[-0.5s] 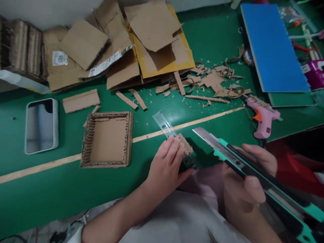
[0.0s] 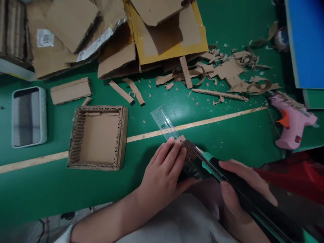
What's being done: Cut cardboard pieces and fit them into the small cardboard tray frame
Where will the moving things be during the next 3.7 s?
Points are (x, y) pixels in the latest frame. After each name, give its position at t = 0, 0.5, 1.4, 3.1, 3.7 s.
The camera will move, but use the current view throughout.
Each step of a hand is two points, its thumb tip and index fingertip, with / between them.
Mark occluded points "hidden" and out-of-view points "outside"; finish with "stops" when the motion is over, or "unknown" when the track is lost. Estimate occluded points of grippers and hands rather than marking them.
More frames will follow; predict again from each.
black and green utility knife: (246, 194) (240, 190) (236, 195) hidden (248, 200)
right hand: (220, 179)/(219, 163) (214, 177)/(208, 158) (214, 171)/(210, 159) unknown

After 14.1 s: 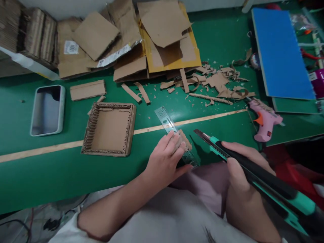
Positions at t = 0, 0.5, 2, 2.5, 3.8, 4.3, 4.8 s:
black and green utility knife: (256, 175) (225, 158) (227, 160) (226, 160) hidden hidden (225, 168)
clear plastic ruler: (174, 134) (171, 133) (171, 134) (171, 135) (156, 131) (156, 130) (152, 131)
left hand: (191, 168)/(185, 146) (192, 168)/(186, 146) (191, 167)/(185, 145) (191, 167)/(186, 145) (186, 158)/(182, 143) (183, 156)/(181, 145) (183, 155)/(183, 143)
right hand: (229, 157)/(229, 144) (206, 148)/(201, 138) (206, 148)/(201, 139) (202, 145)/(197, 138) unknown

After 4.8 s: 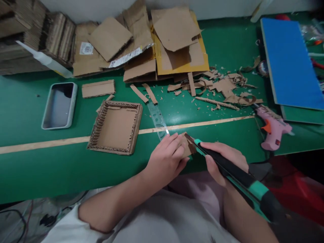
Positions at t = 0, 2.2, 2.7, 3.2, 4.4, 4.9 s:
black and green utility knife: (232, 174) hidden hidden hidden (225, 172) (230, 170)
small cardboard piece: (187, 146) (183, 133) (183, 133) (182, 134) (184, 137) (186, 137)

